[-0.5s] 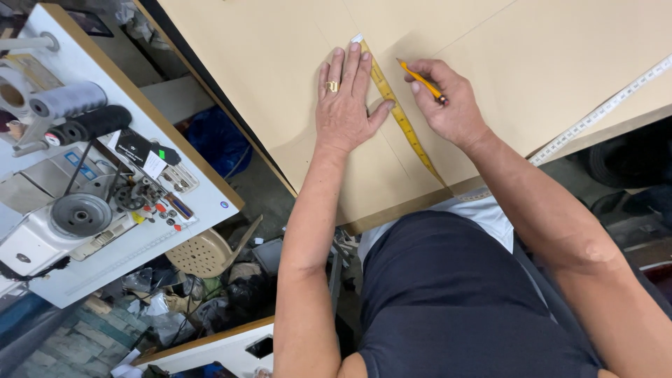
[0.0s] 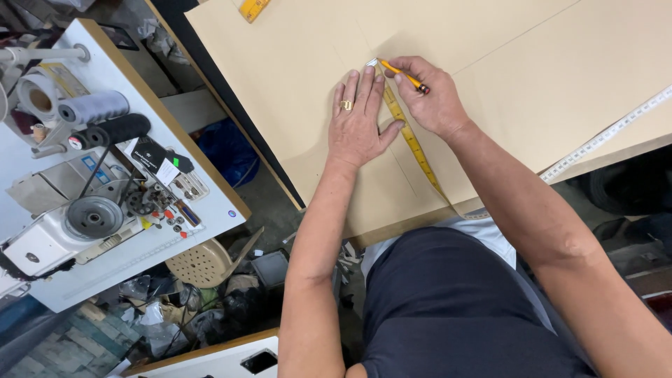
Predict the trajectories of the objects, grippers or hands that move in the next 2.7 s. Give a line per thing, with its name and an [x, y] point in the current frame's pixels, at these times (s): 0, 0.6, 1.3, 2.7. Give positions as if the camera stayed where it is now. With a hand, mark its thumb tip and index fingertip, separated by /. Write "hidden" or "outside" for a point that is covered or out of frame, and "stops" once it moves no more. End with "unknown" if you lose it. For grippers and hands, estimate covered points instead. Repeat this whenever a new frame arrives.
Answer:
yellow pencil: [403, 76] [401, 76] [396, 69] [447, 175]
left hand: [403, 120]/[380, 79] [402, 121]/[379, 78] [402, 120]/[378, 78] [412, 143]/[383, 78]
right hand: [397, 76]/[388, 65] [399, 75]/[391, 62] [389, 69]/[379, 57] [444, 175]/[439, 160]

